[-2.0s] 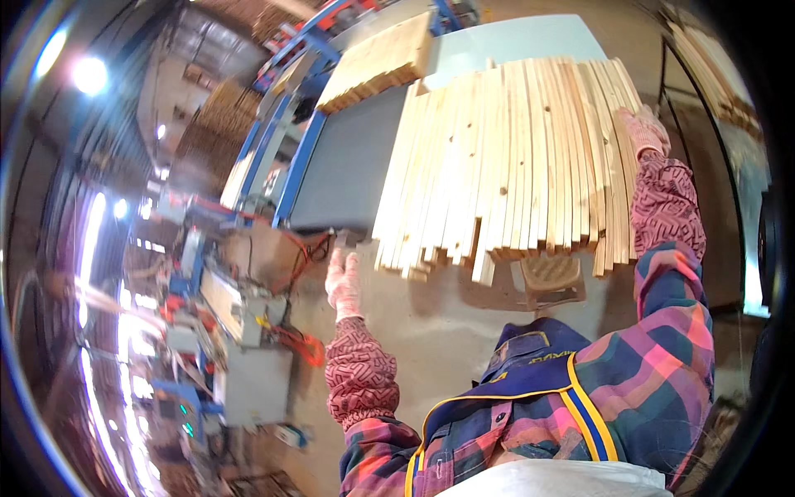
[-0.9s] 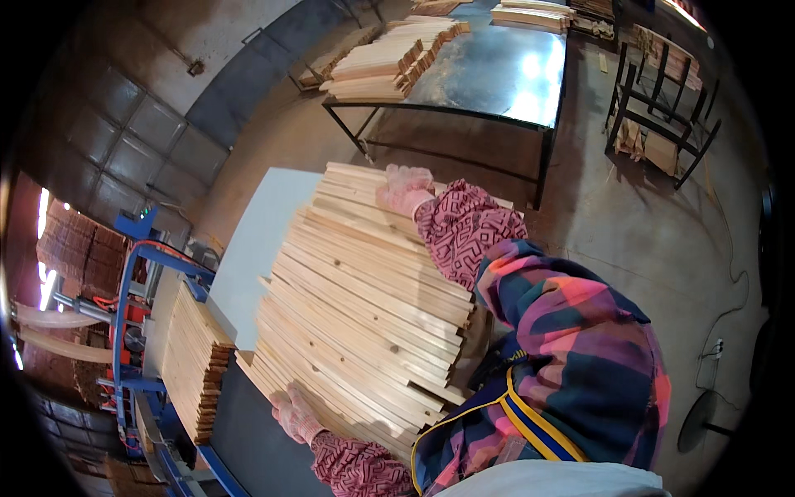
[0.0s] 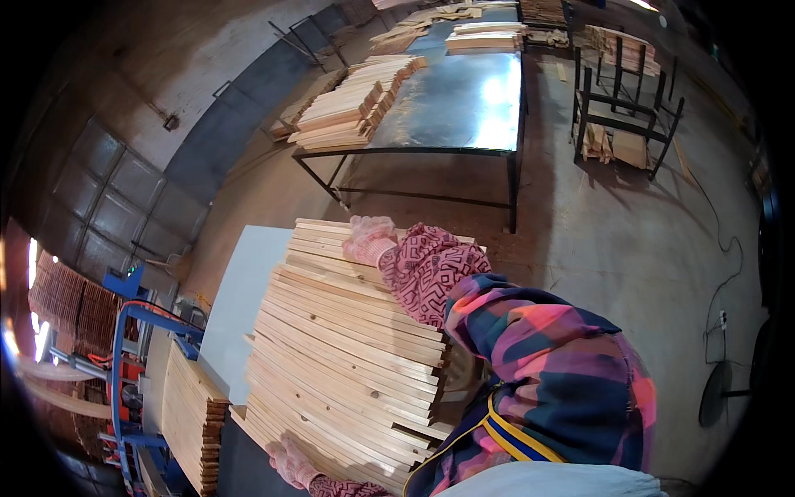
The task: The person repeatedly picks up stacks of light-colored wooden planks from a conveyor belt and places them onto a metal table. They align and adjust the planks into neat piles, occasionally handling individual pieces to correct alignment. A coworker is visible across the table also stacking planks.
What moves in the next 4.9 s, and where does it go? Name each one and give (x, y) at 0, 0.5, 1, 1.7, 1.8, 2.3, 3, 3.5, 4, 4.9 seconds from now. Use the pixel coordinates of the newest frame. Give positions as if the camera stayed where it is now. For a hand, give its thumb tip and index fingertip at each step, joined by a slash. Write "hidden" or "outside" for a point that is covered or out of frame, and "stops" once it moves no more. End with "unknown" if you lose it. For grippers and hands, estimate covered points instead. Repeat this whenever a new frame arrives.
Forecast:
left hand: (283, 438)/(268, 447) (289, 442)/(271, 445) (278, 474)/(269, 459) (294, 441)/(275, 434) (293, 436)/(274, 432) (289, 436)/(273, 439) (289, 433)/(273, 435) (288, 436)/(272, 436) (286, 439)/(272, 437) (285, 450)/(270, 440)

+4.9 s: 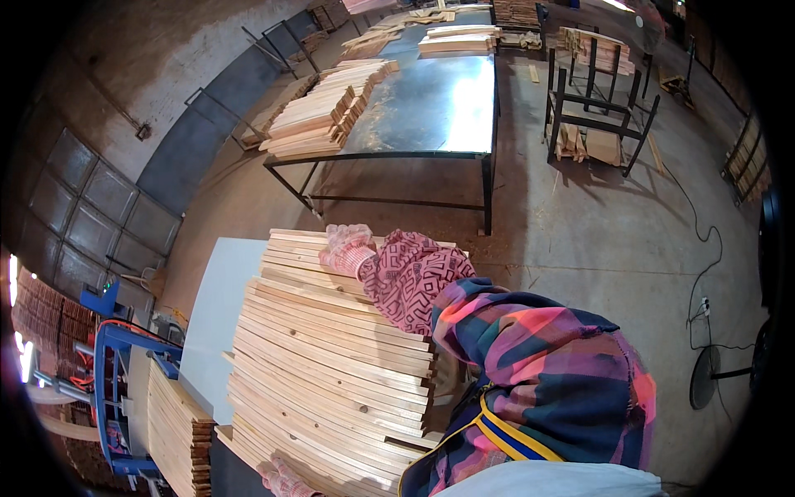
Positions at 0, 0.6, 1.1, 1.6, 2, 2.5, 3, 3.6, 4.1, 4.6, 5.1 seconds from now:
wide stack of pale wooden planks: (332, 363) (332, 363) (332, 363) (332, 363) (331, 364) (331, 364) (331, 367) (355, 354) (378, 350) (382, 341) (341, 392)
left hand: (275, 467)/(260, 459) (285, 471)/(269, 459) (282, 475)/(267, 463) (281, 479)/(271, 468) (279, 467)/(263, 464) (271, 459)/(258, 468) (273, 457)/(262, 468) (311, 481)/(295, 488) outside (344, 494)/(322, 492) outside
right hand: (325, 252)/(337, 240) (324, 253)/(337, 241) (326, 252)/(336, 242) (326, 252)/(336, 241) (325, 253)/(336, 241) (325, 252)/(336, 240) (311, 249)/(312, 245) (332, 252)/(339, 230) (377, 215)/(364, 214) (388, 215)/(385, 221) (298, 270)/(300, 297)

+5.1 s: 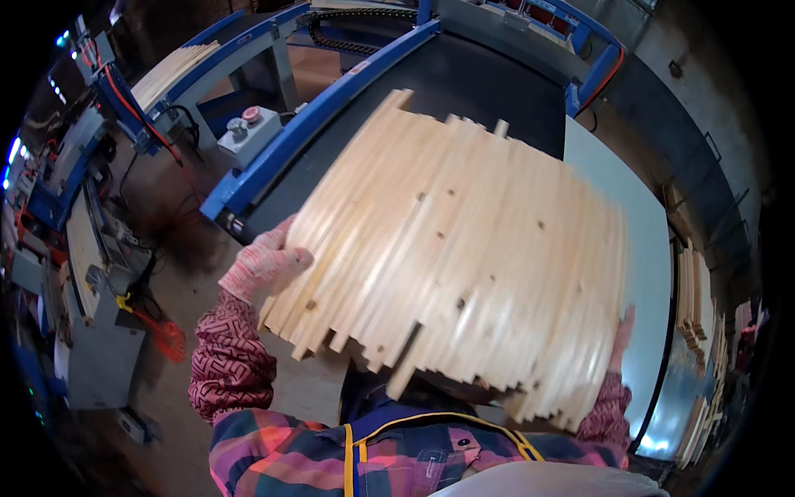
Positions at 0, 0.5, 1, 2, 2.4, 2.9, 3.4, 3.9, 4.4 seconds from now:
wide stack of pale wooden planks: (460, 255) (411, 217) (409, 204) (499, 74) stops
small bundle of wooden planks: hidden hidden (548, 289) (509, 204) (537, 230) (603, 335) (603, 338) (571, 371) (569, 342)
left hand: (310, 253)/(307, 219) (264, 185)/(242, 170) (262, 184)/(243, 174) (261, 124)/(248, 111) (258, 130)/(244, 114) (421, 237)/(414, 187) (587, 393)/(591, 346) (557, 436)/(558, 382) (547, 382)/(553, 345)
right hand: (630, 302)/(601, 287) (562, 254)/(560, 251) (559, 293)/(572, 284) (509, 225)/(531, 176) (542, 241)/(568, 201) (599, 343)/(628, 324) (611, 352)/(607, 334) (567, 401)/(554, 383) (511, 469)/(499, 461)

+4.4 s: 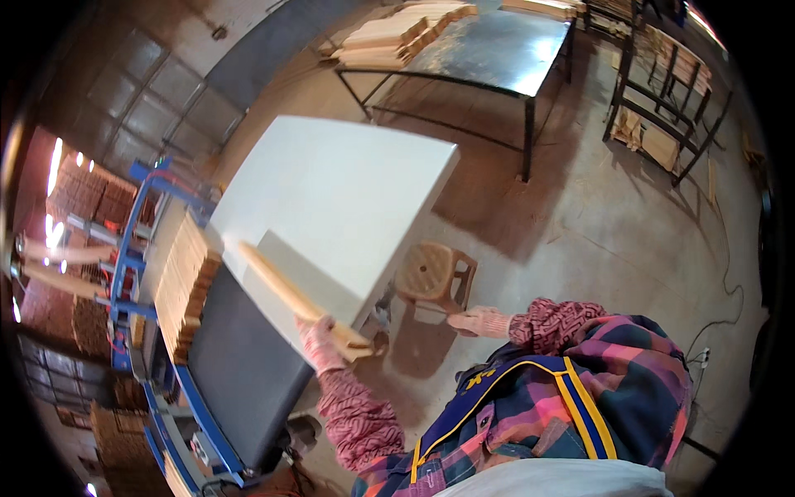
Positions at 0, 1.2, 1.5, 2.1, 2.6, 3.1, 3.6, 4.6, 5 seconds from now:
small bundle of wooden planks: (298, 302) hidden hidden hidden hidden hidden hidden (369, 209) (369, 209)
second stack of pale wooden planks: (542, 6) (542, 6) (542, 6) (542, 6) (542, 6) (542, 6) (542, 11) (531, 57) (536, 57)
left hand: (330, 319)/(308, 310) (600, 111)/(594, 101) (593, 96)/(588, 92) (573, 52)/(566, 51) (559, 34)/(548, 34) (561, 17)/(544, 20) (563, 17)/(545, 21) (549, 79)/(529, 90) (539, 84)/(526, 100)
right hand: (453, 327)/(458, 330) (616, 171)/(620, 177) (629, 175)/(630, 179) (595, 63)/(593, 65) (603, 35)/(607, 40) outside outside/(555, 2) (527, 32)/(535, 38) (554, 41)/(550, 34)

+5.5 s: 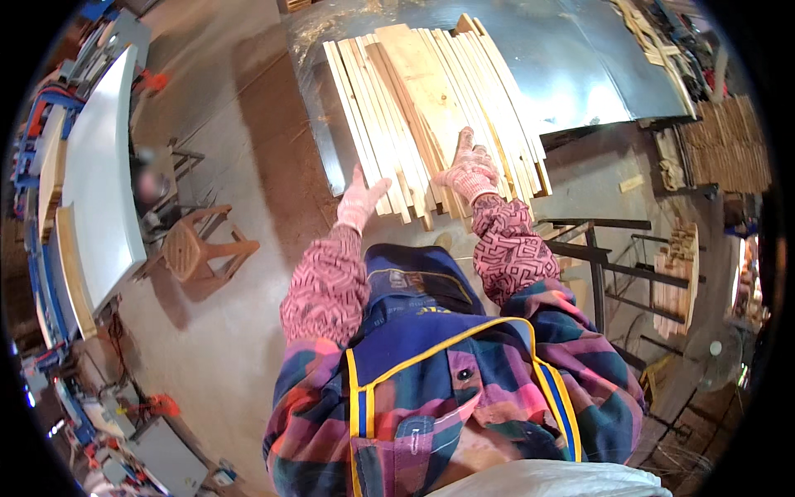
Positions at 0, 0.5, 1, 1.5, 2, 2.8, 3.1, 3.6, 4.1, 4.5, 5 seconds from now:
second stack of pale wooden planks: (432, 124) (432, 124) (432, 124) (432, 124) (432, 124) (432, 124) (432, 124) (427, 123) (430, 122) (409, 126) (357, 125)
few wide wooden boards: (429, 112) (429, 206) (526, 250) (538, 349) (587, 267) (575, 236) hidden hidden hidden hidden hidden
left hand: (388, 181)/(352, 167) (432, 252)/(419, 219) (470, 311)/(491, 248) (546, 265)/(548, 258) (534, 282)/(530, 264) (548, 239)/(543, 213) (395, 190)/(376, 173) (338, 152)/(330, 152) (330, 144)/(353, 142) (328, 169)/(346, 160) (286, 205)/(297, 179)
right hand: (441, 177)/(474, 132) (426, 302)/(435, 258) (502, 307)/(551, 279) (533, 372)/(554, 365) (579, 264)/(577, 271) (542, 242)/(543, 240) (566, 150)/(568, 144) (527, 98)/(530, 95) (526, 93)/(515, 95) (508, 79)/(498, 83) (481, 61)/(468, 64)

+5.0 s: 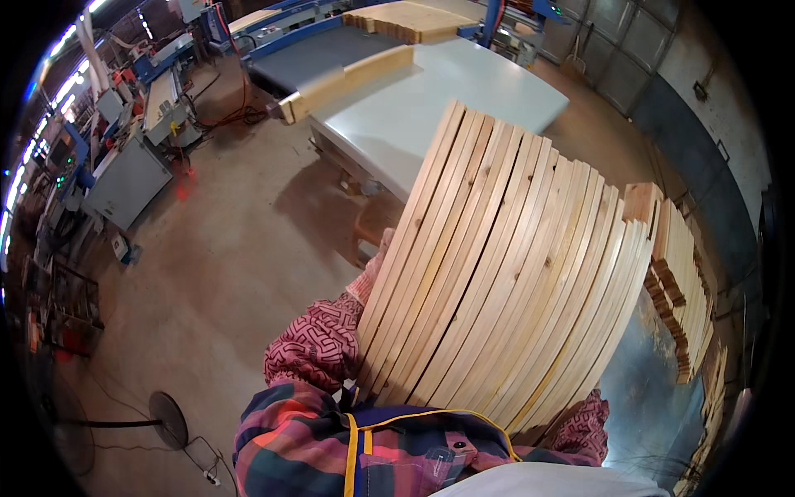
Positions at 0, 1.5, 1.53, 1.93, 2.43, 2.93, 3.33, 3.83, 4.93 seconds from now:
second stack of pale wooden planks: (503, 273) (531, 281) (537, 282) (532, 267) stops
left hand: (394, 229)/(425, 232) (486, 187)/(467, 168) (492, 192)/(472, 171) (497, 200)/(477, 175) (499, 199)/(475, 175) (489, 186)/(474, 175) stops
right hand: (615, 358)/(605, 349) (631, 328)/(630, 325) (629, 322)/(633, 321) (630, 282)/(641, 292) (631, 274)/(639, 287) (633, 273)/(639, 285) stops

